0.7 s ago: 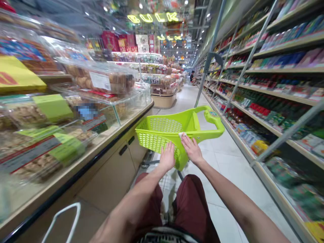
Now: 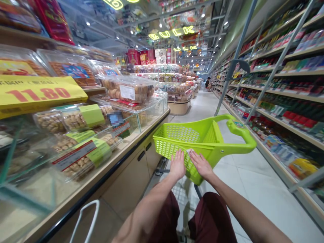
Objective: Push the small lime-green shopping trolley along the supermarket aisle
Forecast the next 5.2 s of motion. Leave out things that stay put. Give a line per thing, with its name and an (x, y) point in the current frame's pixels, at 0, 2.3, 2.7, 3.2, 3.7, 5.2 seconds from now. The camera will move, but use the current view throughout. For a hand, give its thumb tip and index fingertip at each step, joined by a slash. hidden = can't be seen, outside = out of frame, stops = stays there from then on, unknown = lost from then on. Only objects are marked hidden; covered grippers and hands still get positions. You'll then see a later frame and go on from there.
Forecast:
crumpled white wipe: (190, 152) (152, 134) (156, 150) (159, 147) (163, 146) (178, 143)
left hand: (184, 167)/(183, 152) (192, 185)/(200, 175) (156, 163)/(154, 154) (156, 162)/(153, 151) (159, 162)/(156, 151) (176, 166)/(174, 153)
right hand: (196, 162)/(189, 157) (157, 142)/(151, 138) (157, 154)/(153, 151) (162, 153)/(158, 150) (168, 153)/(162, 149) (185, 155)/(177, 149)

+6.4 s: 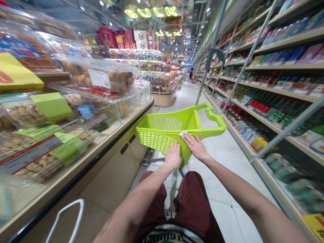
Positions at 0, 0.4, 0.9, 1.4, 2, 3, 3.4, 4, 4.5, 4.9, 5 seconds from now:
small lime-green shopping trolley: (177, 132) (177, 132) (177, 132) (179, 131) (183, 132) (179, 129) (180, 127) (182, 130) stops
crumpled white wipe: (183, 135) (201, 126) (202, 130) (207, 123) (187, 129) (181, 126) (180, 128) (165, 129) (179, 128) (190, 126) (195, 125)
left hand: (180, 158)/(179, 144) (186, 157)/(185, 143) (183, 155)/(183, 141) (178, 144)/(176, 130) (163, 149)/(162, 136) (156, 146)/(155, 133) stops
right hand: (191, 145)/(184, 139) (205, 140)/(198, 132) (211, 143)/(204, 134) (211, 135)/(205, 126) (193, 138)/(187, 131) (185, 134)/(181, 128) (185, 133)/(180, 129) (170, 137)/(164, 132) (183, 136)/(178, 130) (193, 133)/(189, 128) (196, 133)/(193, 127)

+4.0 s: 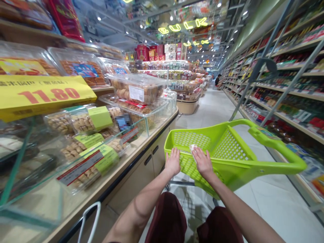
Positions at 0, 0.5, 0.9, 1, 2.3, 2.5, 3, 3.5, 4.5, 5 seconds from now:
crumpled white wipe: (193, 148) (211, 151) (226, 151) (233, 150) (209, 149) (210, 150) (195, 147) (182, 145) (168, 145) (177, 146)
left hand: (179, 166)/(179, 150) (182, 166)/(180, 151) (181, 166)/(180, 150) (181, 165)/(180, 150) (213, 160)/(212, 149) (208, 159)/(212, 150) (191, 157)/(197, 147) (180, 155)/(184, 146) (168, 153)/(171, 144) (174, 155)/(179, 146)
right hand: (199, 159)/(192, 151) (216, 161)/(210, 153) (231, 161)/(224, 153) (235, 161)/(230, 153) (217, 165)/(218, 149) (222, 163)/(220, 150) (210, 162)/(206, 151) (209, 163)/(205, 153) stops

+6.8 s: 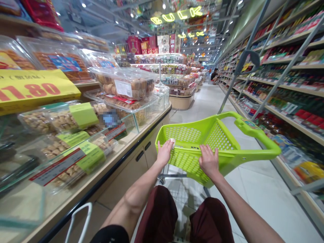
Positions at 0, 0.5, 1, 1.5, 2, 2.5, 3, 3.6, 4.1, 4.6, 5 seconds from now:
small lime-green shopping trolley: (206, 145) (207, 145) (207, 147) (209, 145) (205, 143) (203, 140) (203, 139) (206, 141) (206, 141) (203, 141) (199, 139)
crumpled white wipe: (173, 142) (176, 143) (172, 143) (175, 147) (173, 150) (179, 149) (183, 151) (189, 153) (181, 148) (181, 145) (183, 148)
left hand: (169, 149)/(175, 142) (172, 150)/(178, 143) (168, 150)/(175, 143) (171, 154)/(177, 147) (170, 157)/(177, 150) (174, 155)/(180, 150) (178, 157)/(184, 152) (183, 159)/(189, 154) (181, 153)/(185, 149) (178, 151)/(182, 147) (179, 154)/(185, 150)
right hand: (203, 156)/(200, 146) (202, 157)/(198, 148) (204, 158)/(198, 149) (212, 156)/(207, 148) (206, 154)/(204, 147) (198, 159)/(194, 149) (196, 160)/(190, 151) (207, 159)/(208, 152) (209, 160)/(211, 152) (207, 159)/(207, 152) (210, 162)/(211, 156)

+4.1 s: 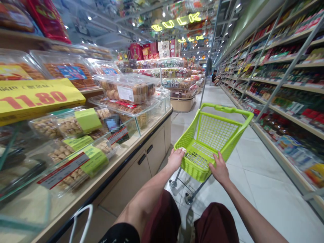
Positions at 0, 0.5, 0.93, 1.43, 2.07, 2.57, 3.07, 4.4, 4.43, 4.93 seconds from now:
small lime-green shopping trolley: (208, 144) (204, 143) (201, 142) (200, 141) (201, 140) stops
crumpled white wipe: (183, 151) (182, 148) (185, 151) (184, 149) (187, 151) hidden hidden (204, 151) (205, 151) (194, 150)
right hand: (211, 163)/(213, 155) (210, 162)/(209, 155) (212, 165)/(214, 159) (214, 164)/(214, 156) (212, 164)/(213, 156) (212, 164)/(213, 157) (211, 164)/(212, 157) (204, 159)/(207, 151) (203, 158)/(207, 150) (197, 160)/(200, 150)

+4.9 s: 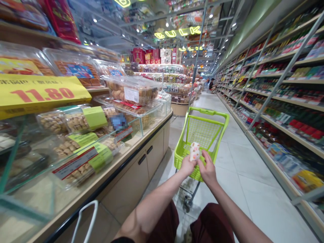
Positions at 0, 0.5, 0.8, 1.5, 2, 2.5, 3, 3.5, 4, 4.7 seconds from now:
small lime-green shopping trolley: (200, 140) (200, 140) (200, 146) (202, 146) (200, 148) (201, 147) (201, 146) (202, 146) (203, 146) (201, 149)
crumpled white wipe: (194, 151) (198, 160) (209, 163) (192, 161) (178, 166) (182, 172) (190, 174) (196, 176) (205, 179) (208, 179)
left hand: (198, 162)/(199, 159) (193, 184)/(195, 170) (181, 177)/(183, 163) (178, 183)/(181, 168) (169, 180)/(173, 168) (174, 184)/(176, 171) (180, 186)/(181, 172) (188, 191)/(191, 177) (197, 199)/(200, 183) (198, 192)/(199, 175)
right hand: (198, 159)/(200, 151) (203, 165)/(202, 157) (213, 174)/(209, 163) (197, 170)/(191, 162) (180, 174)/(176, 169) (183, 180)/(179, 175) (191, 182)/(186, 176) (198, 186)/(193, 178) (209, 190)/(203, 180) (213, 190)/(208, 178)

